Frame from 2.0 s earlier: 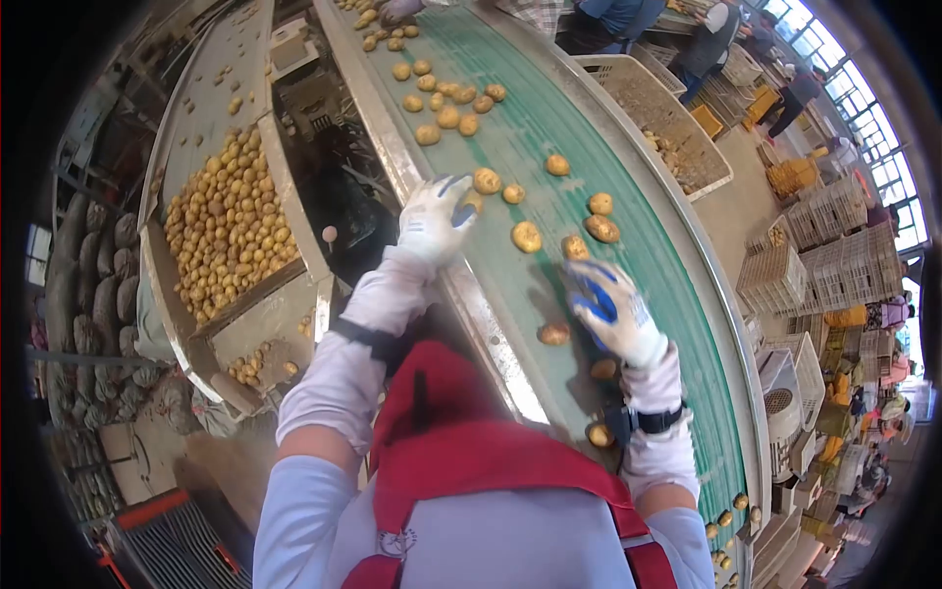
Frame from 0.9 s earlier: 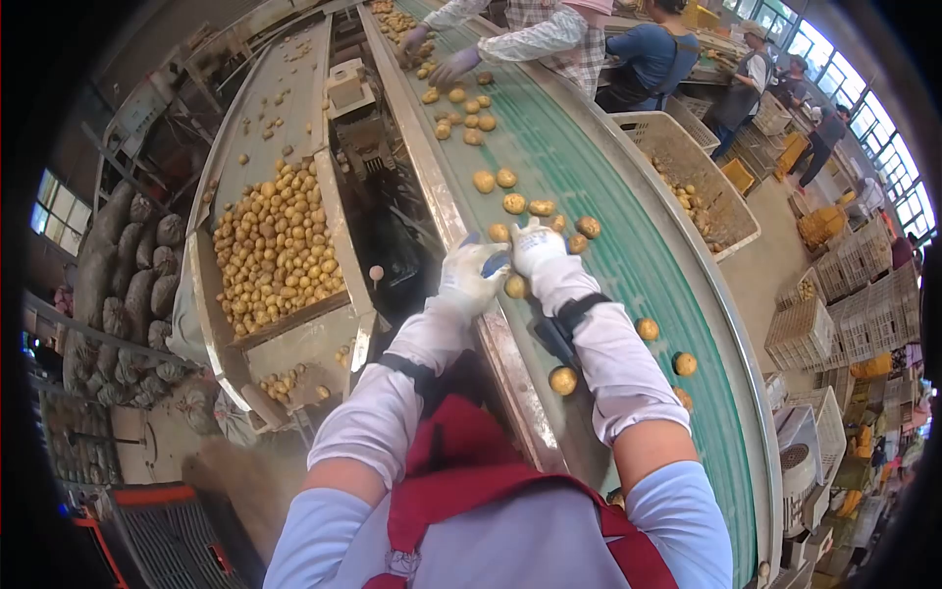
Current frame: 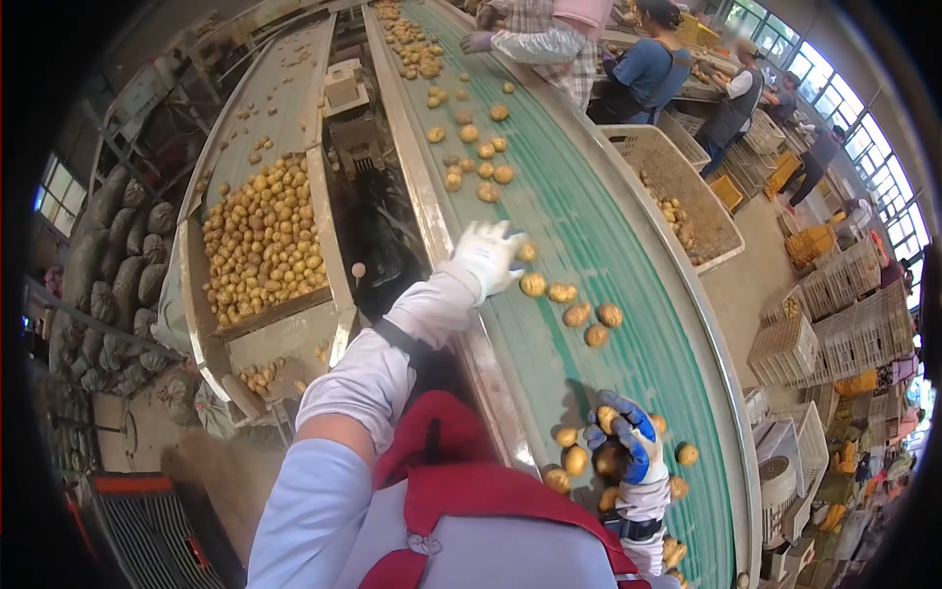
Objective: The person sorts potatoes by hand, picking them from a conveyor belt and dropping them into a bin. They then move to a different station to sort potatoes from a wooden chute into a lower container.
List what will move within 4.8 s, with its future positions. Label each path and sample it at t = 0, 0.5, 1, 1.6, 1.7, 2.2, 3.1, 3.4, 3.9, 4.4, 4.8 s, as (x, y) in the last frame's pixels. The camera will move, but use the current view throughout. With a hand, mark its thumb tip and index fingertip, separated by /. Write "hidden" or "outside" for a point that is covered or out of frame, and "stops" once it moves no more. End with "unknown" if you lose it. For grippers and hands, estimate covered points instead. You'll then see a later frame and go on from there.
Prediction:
handful of small potatoes: hidden hidden (515, 272) (473, 401) (479, 400) (498, 349) (396, 425) (313, 425) hidden hidden hidden
left hand: (523, 284)/(529, 250) (487, 211)/(483, 196) (508, 283)/(513, 260) (477, 378)/(505, 363) (489, 383)/(514, 348) (473, 317)/(517, 311) (366, 396)/(401, 390) (301, 416)/(318, 416) (472, 261)/(473, 235) (508, 277)/(518, 265) (506, 273)/(509, 260)
right hand: (618, 425)/(605, 399) (634, 410)/(613, 386) (613, 404)/(593, 386) (542, 292)/(539, 275) (551, 310)/(544, 287) (538, 237)/(541, 212) (500, 437)/(489, 394) (544, 457)/(539, 415) (620, 343)/(622, 313) (642, 302)/(642, 282) (553, 258)/(548, 241)

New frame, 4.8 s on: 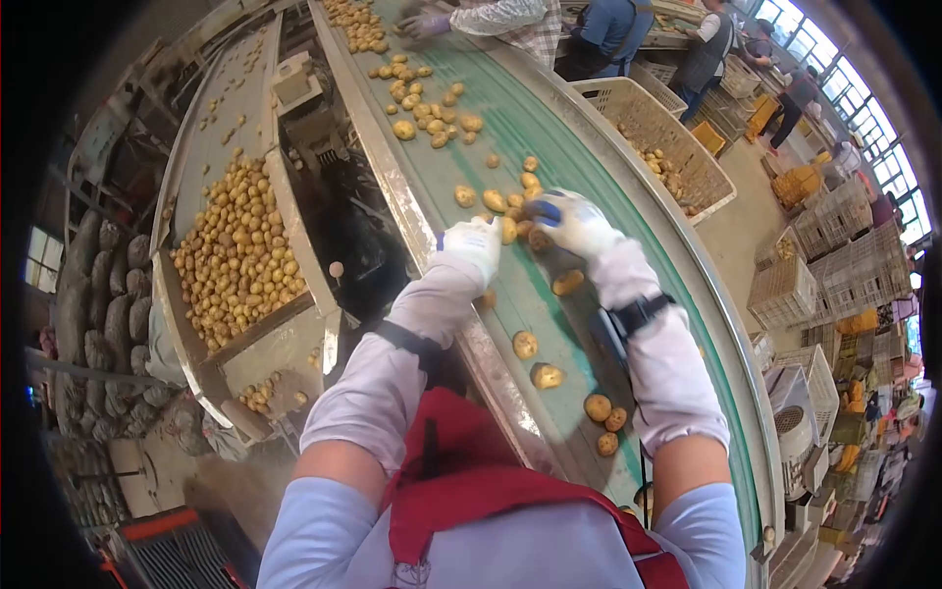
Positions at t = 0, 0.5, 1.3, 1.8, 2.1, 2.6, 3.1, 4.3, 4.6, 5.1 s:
handful of small potatoes: hidden (503, 252) (522, 306) (534, 343) (510, 364) (317, 426) hidden hidden hidden hidden
small brown potato: hidden hidden hidden (567, 320) (567, 320) (602, 339) hidden (685, 422) (687, 427) hidden
handful of small potatoes: hidden hidden hidden hidden hidden hidden hidden (635, 365) (583, 395) (396, 470)
left hand: (490, 249)/(492, 233) (495, 261)/(505, 237) (566, 278)/(571, 258) (516, 316)/(550, 314) (461, 340)/(510, 319) (301, 427)/(309, 410) (354, 424)/(365, 404) (635, 374)/(641, 360) (579, 373)/(612, 366) (375, 443)/(401, 436)
right hand: (538, 226)/(530, 208) (551, 279)/(540, 255) (586, 268)/(587, 247) (536, 384)/(531, 333) (582, 347)/(575, 304) (622, 341)/(614, 320) (619, 380)/(624, 356) (683, 409)/(671, 388) (651, 419)/(654, 385) (647, 502)/(662, 467)

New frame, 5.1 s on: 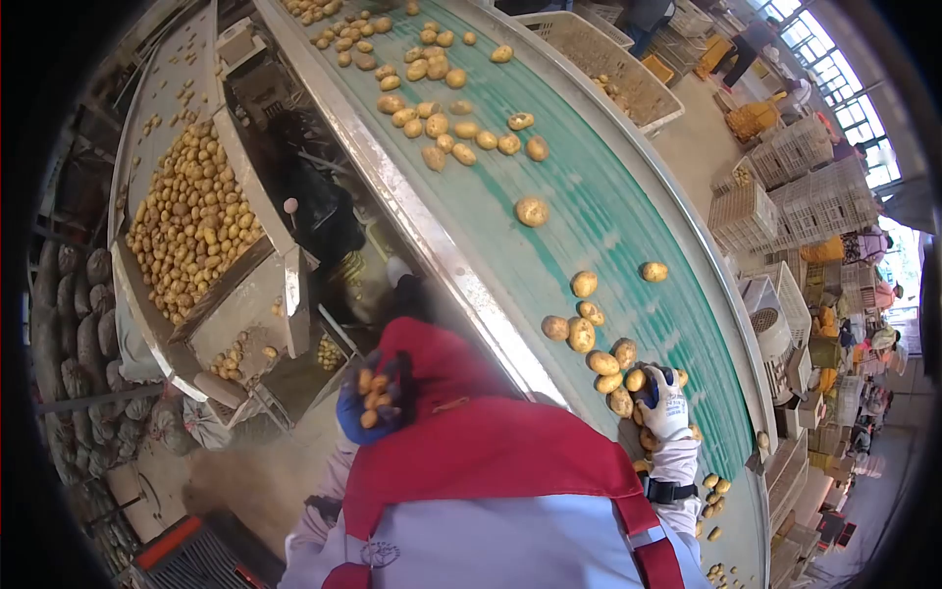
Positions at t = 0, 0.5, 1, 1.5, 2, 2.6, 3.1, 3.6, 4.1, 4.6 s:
handful of small potatoes: hidden hidden hidden (552, 324) (461, 347) (350, 368) hidden hidden hidden hidden
handful of small potatoes: hidden hidden hidden hidden hidden hidden hidden hidden (536, 273) (383, 342)
left hand: (348, 371)/(374, 358) (306, 378)/(314, 369) (530, 238)/(534, 224) (525, 323)/(546, 294) (469, 318)/(499, 293) (310, 363)/(336, 342) (335, 333)/(347, 323) (494, 247)/(496, 244) (544, 293)/(555, 269) (351, 316)/(378, 310)
right hand: (637, 403)/(646, 365) (671, 317)/(664, 285) (556, 246)/(552, 218) (571, 262)/(559, 246) (552, 310)/(540, 285) (479, 337)/(451, 287) (526, 249)/(529, 219) (518, 258)/(514, 226) (589, 266)/(589, 243) (492, 250)/(503, 213)

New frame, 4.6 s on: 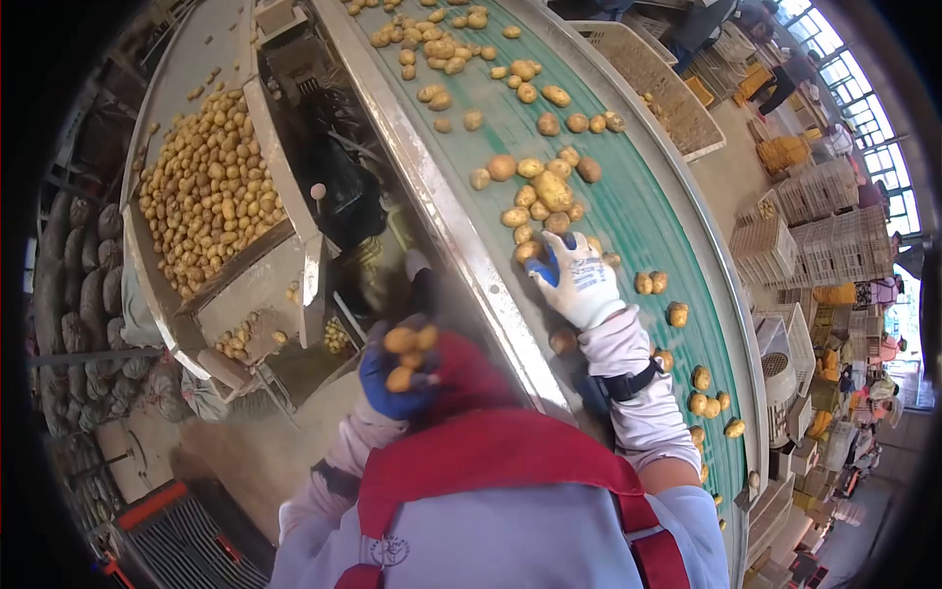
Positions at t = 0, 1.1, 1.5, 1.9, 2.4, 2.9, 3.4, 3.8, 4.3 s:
handful of small potatoes: hidden hidden hidden (618, 343) (590, 324) (440, 315) (284, 392) hidden hidden
left hand: (377, 323)/(407, 322) (592, 326)/(600, 322) (607, 367)/(610, 358) (631, 345)/(637, 329) (557, 275)/(606, 284) (391, 292)/(441, 271) (264, 397)/(277, 394) (470, 375)/(476, 346) (610, 401)/(608, 396)
right hand: (531, 272)/(546, 234) (674, 341)/(668, 328) (629, 361)/(630, 331) (687, 351)/(685, 321) (649, 306)/(657, 275) (657, 362)/(654, 339) (616, 412)/(614, 391) (658, 399)/(666, 370) (651, 388)/(659, 363)

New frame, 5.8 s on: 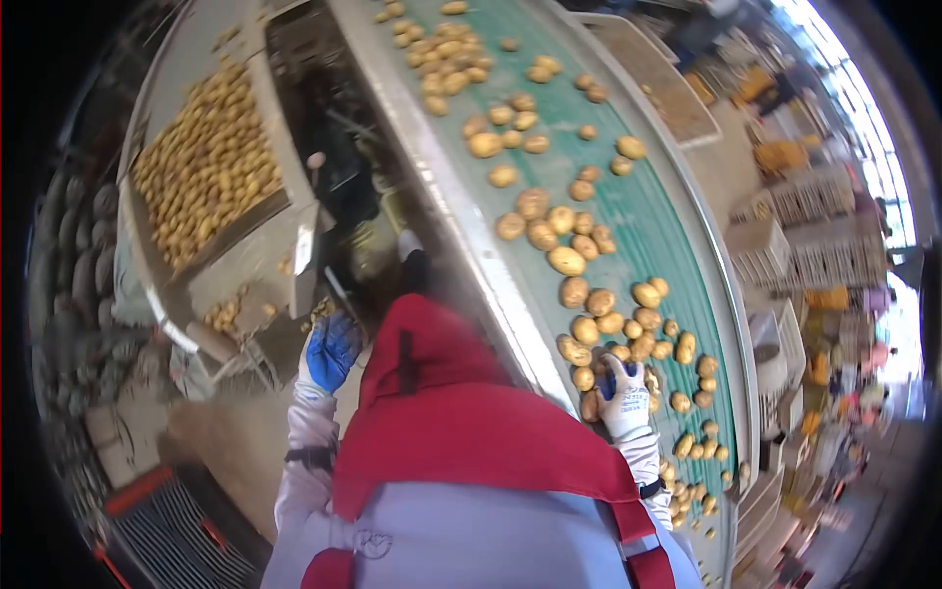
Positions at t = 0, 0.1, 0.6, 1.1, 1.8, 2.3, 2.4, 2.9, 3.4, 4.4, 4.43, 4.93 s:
handful of small potatoes: hidden hidden (519, 226) (460, 129) (333, 94) (238, 212) hidden hidden hidden hidden hidden hidden
left hand: (317, 317)/(339, 313) (340, 276)/(365, 266) (513, 185)/(555, 208) (456, 113)/(477, 119) (303, 90)/(320, 86) (236, 210)/(246, 213) (250, 121)/(263, 124) (415, 44)/(422, 44) (383, 10)/(389, 1) outside outside outside
right hand: (599, 390)/(606, 356) (598, 391)/(608, 359) (587, 227)/(598, 189) (588, 137)/(592, 124) (416, 30)/(411, 7) (428, 77)/(424, 61) (430, 80)/(428, 65) (425, 55)/(417, 39) (413, 14)/(421, 10) outside outside outside

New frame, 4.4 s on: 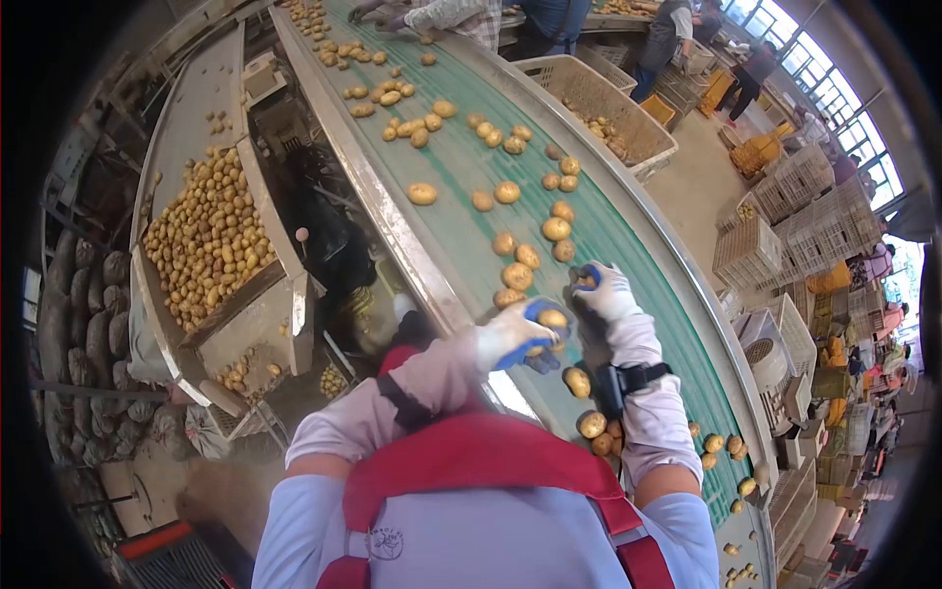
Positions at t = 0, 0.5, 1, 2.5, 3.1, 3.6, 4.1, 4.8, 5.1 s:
handful of small potatoes: (549, 324) (413, 234) (273, 297) hidden hidden hidden hidden hidden hidden
handful of small potatoes: hidden hidden hidden (357, 99) (298, 105) (248, 187) hidden hidden hidden
handful of small potatoes: hidden hidden hidden hidden hidden hidden hidden (410, 116) (386, 73)
left hand: (550, 338)/(563, 331) (392, 223)/(423, 217) (251, 292)/(269, 285) (343, 81)/(378, 83) (284, 95)/(314, 84) (231, 178)/(253, 170) (248, 170)/(258, 166) (402, 117)/(427, 122) (382, 67)/(413, 76)
right hand: (579, 286)/(583, 272) (404, 279)/(400, 226) (559, 197)/(551, 175) (383, 59)/(390, 45) (405, 87)/(410, 71) (389, 74)/(390, 69) (521, 129)/(521, 135) (534, 187)/(553, 189) (385, 77)/(389, 51)

